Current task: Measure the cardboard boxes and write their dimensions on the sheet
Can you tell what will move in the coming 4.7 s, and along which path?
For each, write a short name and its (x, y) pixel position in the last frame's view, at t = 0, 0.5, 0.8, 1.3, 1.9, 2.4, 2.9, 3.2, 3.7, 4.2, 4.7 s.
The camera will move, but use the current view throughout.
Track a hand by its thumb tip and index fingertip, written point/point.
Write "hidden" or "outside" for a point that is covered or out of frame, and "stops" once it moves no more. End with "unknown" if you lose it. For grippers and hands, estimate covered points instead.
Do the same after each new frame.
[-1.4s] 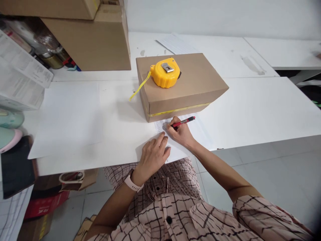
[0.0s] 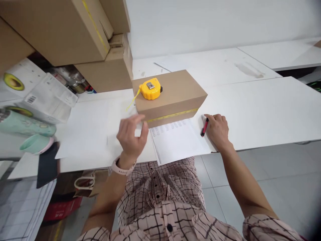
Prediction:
yellow tape measure: (151, 89) (164, 91) (168, 97) (143, 92) (105, 95) (111, 96) (112, 101) (113, 102) (113, 103) (179, 157) (196, 140)
red and black pen: (205, 127) (211, 129) stops
left hand: (146, 123)/(146, 118) (171, 93)/(161, 77) (176, 93)/(167, 85) (144, 85)/(143, 83) (104, 88)/(110, 91) (109, 88)/(116, 92) (110, 93)/(116, 99) (110, 95)/(117, 100) (111, 94)/(118, 100) (185, 162)/(181, 144) (204, 133)/(195, 128)
right hand: (212, 123)/(205, 116) (222, 106)/(213, 104) (198, 79)/(185, 86) (189, 65)/(195, 68) (186, 79)/(189, 84) (186, 79)/(193, 85) unknown

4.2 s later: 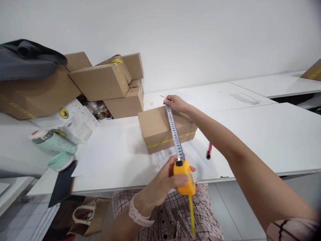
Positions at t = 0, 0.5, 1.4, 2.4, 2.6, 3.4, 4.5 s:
yellow tape measure: (184, 177) (196, 157) (145, 154) (187, 167) (187, 168) (187, 167) (170, 179)
cardboard box with yellow tape: (167, 127) (167, 127) (167, 126) (164, 115) (164, 115) (163, 115) (163, 118)
left hand: (186, 175)/(184, 162) (200, 150)/(196, 148) (149, 154)/(143, 144) (195, 170)/(188, 158) (196, 172)/(188, 159) (196, 174)/(188, 161) (178, 188)/(169, 168)
right hand: (165, 101)/(168, 104) (173, 106)/(170, 110) (188, 113)/(184, 111) (174, 86)/(174, 101) (173, 88)/(174, 101) (170, 93)/(173, 100) (169, 96)/(175, 101)

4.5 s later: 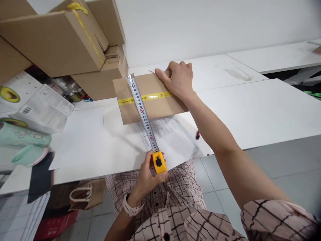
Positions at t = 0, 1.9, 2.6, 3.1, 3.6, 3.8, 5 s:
yellow tape measure: (159, 163) (119, 103) (145, 98) (145, 100) (149, 93) (150, 92) (153, 93)
cardboard box with yellow tape: (150, 98) (148, 106) (158, 98) (164, 100) (166, 95) stops
red and black pen: (198, 135) (198, 135) (198, 135) (198, 135) (198, 135) (198, 135) (170, 122)
printed record sheet: (171, 139) (166, 146) (171, 142) (172, 146) (172, 139) stops
left hand: (168, 171)/(159, 153) (131, 106)/(116, 92) (152, 106)/(149, 91) (150, 117)/(148, 92) (153, 108)/(150, 88) (153, 111)/(150, 83) (168, 149)/(168, 140)
right hand: (156, 67)/(164, 75) (161, 147)/(158, 135) (170, 147)/(168, 136) (171, 147)/(168, 135) (174, 137)/(173, 129) (192, 124)/(192, 121) (161, 125)/(165, 128)

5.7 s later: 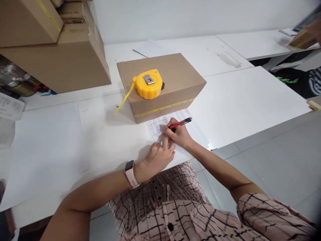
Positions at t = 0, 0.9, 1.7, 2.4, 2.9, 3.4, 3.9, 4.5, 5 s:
yellow tape measure: (149, 84) (149, 84) (149, 84) (149, 84) (149, 84) (149, 84) (149, 84) (169, 93) (172, 123)
red and black pen: (180, 124) (179, 124) (179, 123) (179, 123) (179, 123) (190, 120) (203, 118) (212, 119) (212, 119)
left hand: (173, 150)/(170, 140) (173, 151)/(169, 141) (173, 150)/(170, 141) (173, 151)/(170, 140) (172, 151)/(170, 140) (172, 150)/(169, 140) (166, 128)/(167, 128) (185, 109)/(169, 67) (185, 131)/(162, 95)
right hand: (163, 127)/(169, 130) (163, 126)/(170, 130) (164, 127)/(170, 130) (164, 127)/(170, 130) (165, 126)/(171, 130) (174, 121)/(177, 125) (211, 117)/(203, 108) (222, 109)/(215, 105) (217, 99)/(204, 97)

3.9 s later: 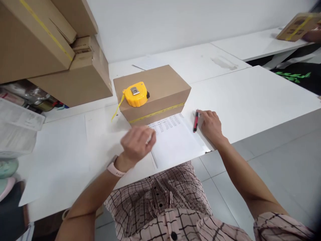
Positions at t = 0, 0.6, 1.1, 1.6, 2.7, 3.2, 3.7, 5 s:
yellow tape measure: (136, 94) (150, 101) (152, 126) (80, 100) (143, 151) (180, 136) (178, 123) (172, 137)
cardboard box with yellow tape: (153, 96) (153, 96) (153, 96) (153, 96) (153, 96) (153, 96) (153, 96) (144, 85)
left hand: (154, 132)/(154, 131) (165, 113)/(147, 80) (162, 132)/(143, 102) (87, 93)/(87, 95) (147, 147)/(151, 139) (193, 124)/(183, 122) (180, 109)/(174, 114) (181, 134)/(168, 126)
right hand: (206, 120)/(197, 111) (211, 111)/(205, 108) (185, 103)/(178, 102) (181, 69)/(185, 68) unknown

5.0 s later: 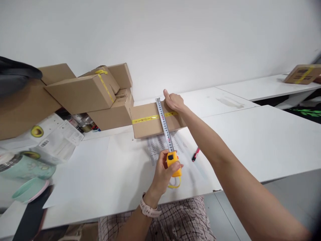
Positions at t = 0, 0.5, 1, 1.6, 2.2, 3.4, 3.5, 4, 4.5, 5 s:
yellow tape measure: (174, 163) (177, 162) (175, 166) (163, 183) (164, 203) (144, 124) stops
cardboard box with yellow tape: (157, 119) (156, 119) (156, 119) (159, 130) stops
red and black pen: (196, 154) (196, 154) (196, 154) (196, 154) (184, 160) (210, 160) (192, 157) (183, 154) stops
left hand: (179, 161)/(171, 154) (183, 161)/(175, 155) (181, 166)/(172, 156) (173, 193)/(163, 173) (175, 217)/(156, 180) (169, 175)/(167, 173) (169, 175)/(168, 169) stops
right hand: (163, 90)/(166, 103) (158, 98)/(165, 105) (159, 95)/(164, 104) (174, 123)/(170, 124) (175, 162)/(174, 158) (193, 152)/(193, 159) (182, 148)/(178, 156) (165, 153)/(171, 156) stops

